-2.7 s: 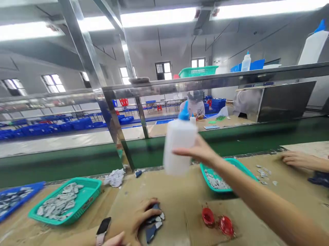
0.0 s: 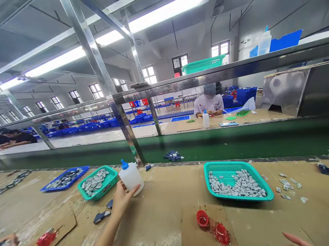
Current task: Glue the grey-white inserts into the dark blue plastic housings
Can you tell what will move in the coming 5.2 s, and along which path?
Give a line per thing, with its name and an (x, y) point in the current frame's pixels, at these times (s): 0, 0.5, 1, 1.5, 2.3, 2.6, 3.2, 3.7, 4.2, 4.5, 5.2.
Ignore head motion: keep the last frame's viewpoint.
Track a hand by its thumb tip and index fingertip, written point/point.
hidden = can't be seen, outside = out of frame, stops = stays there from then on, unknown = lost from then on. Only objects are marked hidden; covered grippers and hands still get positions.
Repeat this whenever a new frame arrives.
bunch of dark blue housings: (173, 156) (173, 156) (167, 155) (173, 174) (182, 174) stops
dark blue housing with grey tip: (149, 167) (149, 167) (149, 167) (149, 167) (157, 165) (158, 170) (164, 197) (158, 174) (152, 166) stops
dark blue housing with grey tip: hidden hidden hidden hidden hidden hidden hidden hidden hidden (183, 165) (170, 162)
small grey-white insert: hidden hidden hidden hidden hidden (222, 179) (246, 217) (252, 228) (251, 233) (235, 228) (224, 225)
left hand: (139, 182)/(128, 177) (168, 149)/(167, 147) (173, 154)/(172, 152) (172, 164)/(176, 166) (162, 162)/(161, 160) (162, 172)/(162, 164) (171, 203)/(171, 186) (164, 175)/(162, 171) (178, 162)/(174, 161) (186, 164)/(181, 163) (168, 160)/(171, 159)

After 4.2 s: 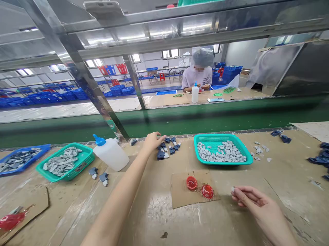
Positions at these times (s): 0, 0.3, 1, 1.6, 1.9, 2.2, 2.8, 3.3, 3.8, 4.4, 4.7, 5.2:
dark blue housing with grey tip: hidden (170, 140) (158, 137) (176, 190) (192, 197) (195, 202) (196, 207) (197, 213) (197, 217) (197, 223) (196, 223) (186, 195)
small grey-white insert: (233, 191) (221, 190) (212, 189) (217, 189) (204, 200) (201, 206) (201, 207) (200, 207) (199, 211) (202, 223) (202, 223) hidden
left hand: (165, 137)/(160, 137) (173, 139)/(168, 138) (156, 134)/(158, 133) (177, 192)/(174, 183) (194, 199)/(188, 188) (198, 206)/(193, 195) (194, 212)/(196, 206) (192, 214)/(198, 216) (190, 218)/(198, 221) (195, 221)/(198, 228) (198, 222)/(197, 227) (188, 206)/(186, 184)
right hand: (236, 191)/(234, 191) (223, 189)/(221, 191) (212, 188)/(213, 190) (219, 188)/(218, 192) (208, 199)/(209, 203) (201, 204)/(206, 207) (200, 206)/(198, 206) (199, 210)/(197, 207) (197, 217)/(198, 212) (200, 223)/(200, 212) (200, 222)/(202, 213) (200, 205)/(193, 210)

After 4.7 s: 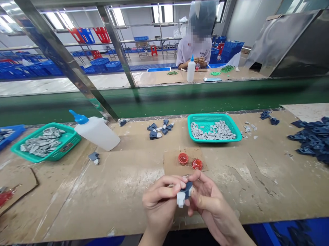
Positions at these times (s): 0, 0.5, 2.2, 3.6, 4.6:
dark blue housing with grey tip: (185, 193) (176, 170) (105, 157) stops
dark blue housing with grey tip: hidden hidden (153, 145) (182, 176) (177, 169)
small grey-white insert: hidden hidden (212, 165) (190, 177) (181, 173)
left hand: (186, 192)/(185, 196) (178, 179)/(176, 160) (151, 146)/(154, 146) (187, 180)/(179, 172) (181, 174)/(179, 159)
right hand: (189, 191)/(191, 183) (189, 177)/(182, 182) (212, 165)/(211, 167) (191, 175)/(194, 179) (204, 158)/(192, 163)

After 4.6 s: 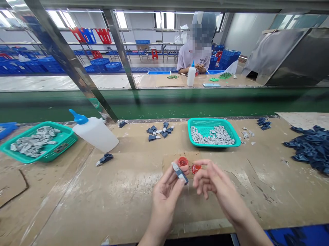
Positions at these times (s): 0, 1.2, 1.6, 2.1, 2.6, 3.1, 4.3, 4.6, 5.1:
dark blue housing with grey tip: (180, 173) (123, 158) stops
dark blue housing with grey tip: hidden (152, 137) (150, 143) (158, 166) (165, 175) (187, 184) (181, 175) (150, 170) (140, 169)
small grey-white insert: hidden hidden (215, 146) (201, 165) (199, 165) (196, 183) hidden hidden hidden
left hand: (183, 179)/(180, 162) (150, 140)/(153, 135) (151, 146)/(154, 142) (159, 170)/(152, 164) (167, 177)/(159, 167) (191, 187)/(184, 178) (188, 178)/(189, 164) (151, 174)/(152, 164) (124, 156)/(129, 142)
right hand: (207, 163)/(194, 168) (203, 140)/(205, 142) (213, 146)/(217, 146) (200, 163)/(203, 169) (201, 164)/(204, 170) (197, 181)/(203, 186) (197, 179)/(187, 186) (221, 136)/(217, 135) (212, 132)/(214, 132)

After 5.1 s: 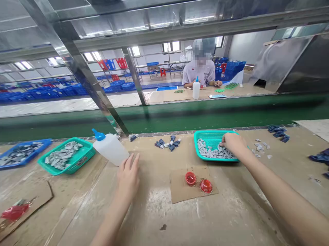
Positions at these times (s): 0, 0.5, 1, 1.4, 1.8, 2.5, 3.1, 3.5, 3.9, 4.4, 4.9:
dark blue housing with grey tip: (149, 183) (140, 181) (132, 180) (132, 180) (132, 180) (132, 180) hidden hidden hidden hidden hidden
dark blue housing with grey tip: hidden (158, 146) (165, 168) (172, 181) (181, 190) (197, 199) (194, 198) (194, 200) (197, 204) (198, 205) (192, 194)
small grey-white insert: hidden (221, 142) (212, 182) (211, 183) (211, 183) (205, 203) (199, 202) (198, 201) (201, 207) (201, 208) (193, 201)
left hand: (135, 168)/(140, 154) (157, 149)/(159, 148) (163, 166)/(166, 163) (170, 182)/(168, 173) (181, 191)/(179, 181) (199, 202)/(195, 192) (195, 202)/(193, 193) (193, 206)/(192, 196) (195, 208)/(194, 197) (197, 206)/(197, 200) (194, 199)/(194, 182)
right hand: (221, 144)/(224, 144) (222, 141)/(224, 142) (212, 182)/(213, 186) (210, 182)/(213, 187) (211, 182)/(214, 187) (204, 202)/(210, 206) (198, 200)/(201, 205) (199, 202)/(201, 202) (200, 207)/(205, 211) (201, 206)/(209, 194) (223, 194)/(225, 186)

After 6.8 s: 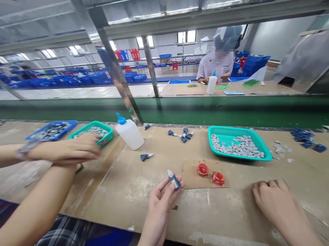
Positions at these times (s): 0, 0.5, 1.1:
dark blue housing with grey tip: (174, 180) (164, 182) (170, 179)
small grey-white insert: (174, 184) (164, 186) (172, 183)
left hand: (177, 181)/(176, 175) (165, 185)/(165, 175) (173, 182)/(170, 171)

